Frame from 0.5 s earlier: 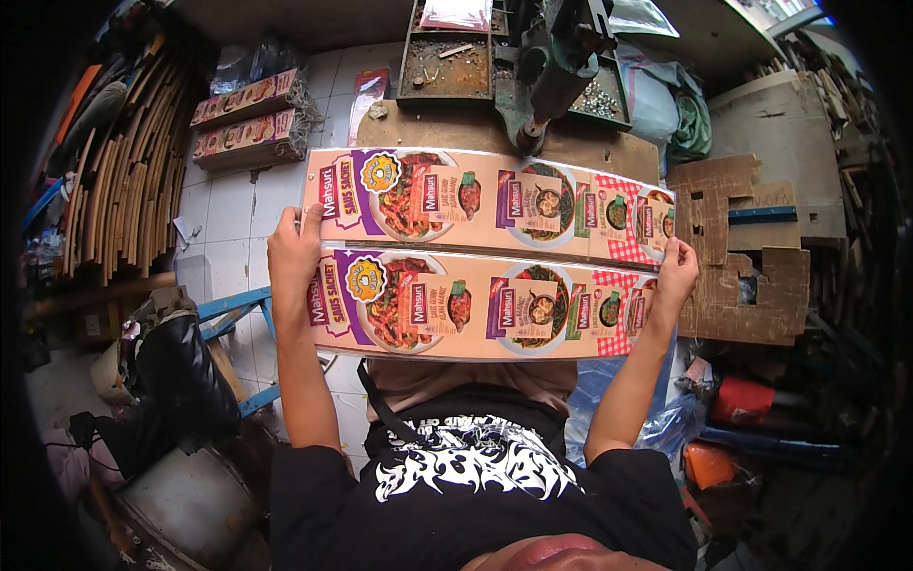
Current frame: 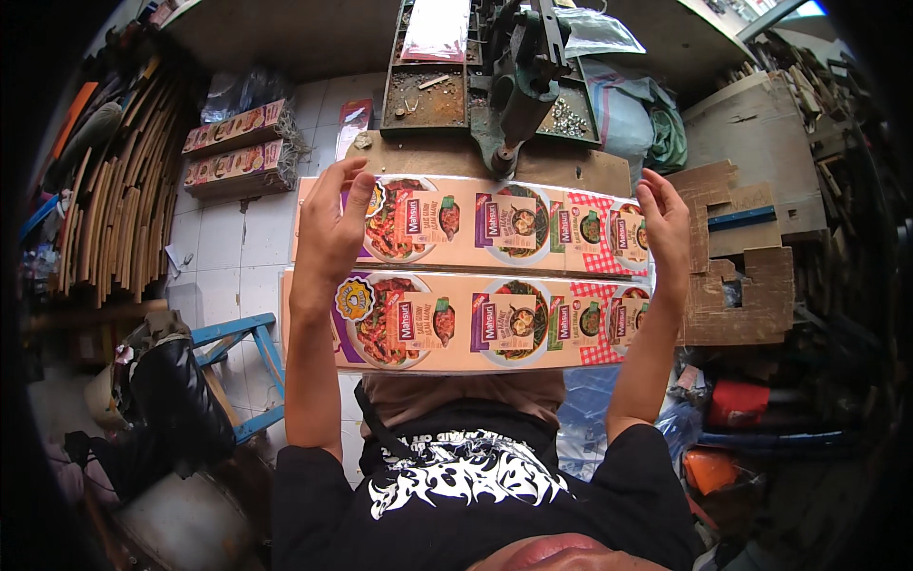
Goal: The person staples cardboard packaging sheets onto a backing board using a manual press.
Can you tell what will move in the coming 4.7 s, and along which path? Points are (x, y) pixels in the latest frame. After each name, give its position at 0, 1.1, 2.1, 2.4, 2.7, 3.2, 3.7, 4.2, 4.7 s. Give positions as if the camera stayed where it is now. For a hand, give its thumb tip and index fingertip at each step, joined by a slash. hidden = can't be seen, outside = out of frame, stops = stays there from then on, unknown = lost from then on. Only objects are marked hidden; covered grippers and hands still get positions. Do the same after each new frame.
small metal eyelet: hidden hidden (582, 90) (582, 93) (581, 92) (566, 99) (533, 106) (540, 106) (547, 106)
left hand: (368, 172)/(361, 163) (437, 166)/(436, 156) (436, 171)/(434, 166) stops
right hand: (640, 187)/(645, 173) (553, 101)/(553, 96) (594, 89)/(593, 85) (594, 96)/(587, 89) (583, 89)/(584, 90) (574, 103)/(567, 90) (542, 109)/(537, 100) (536, 119)/(531, 111) (551, 105)/(553, 101)

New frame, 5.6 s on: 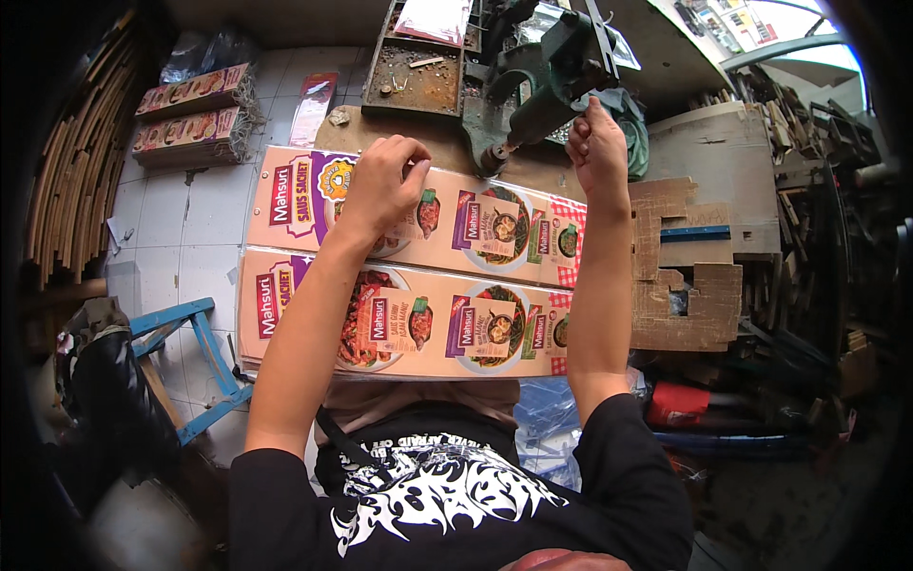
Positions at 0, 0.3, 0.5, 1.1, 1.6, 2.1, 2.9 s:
small metal eyelet: (589, 100) (513, 154) (513, 152) (504, 150) (503, 148) (504, 147) hidden
right hand: (595, 99)/(579, 110) (520, 155)/(524, 154) (516, 155)/(523, 152) (508, 155)/(509, 153) (506, 154)/(510, 153) (504, 153)/(502, 154) (562, 154)/(552, 145)

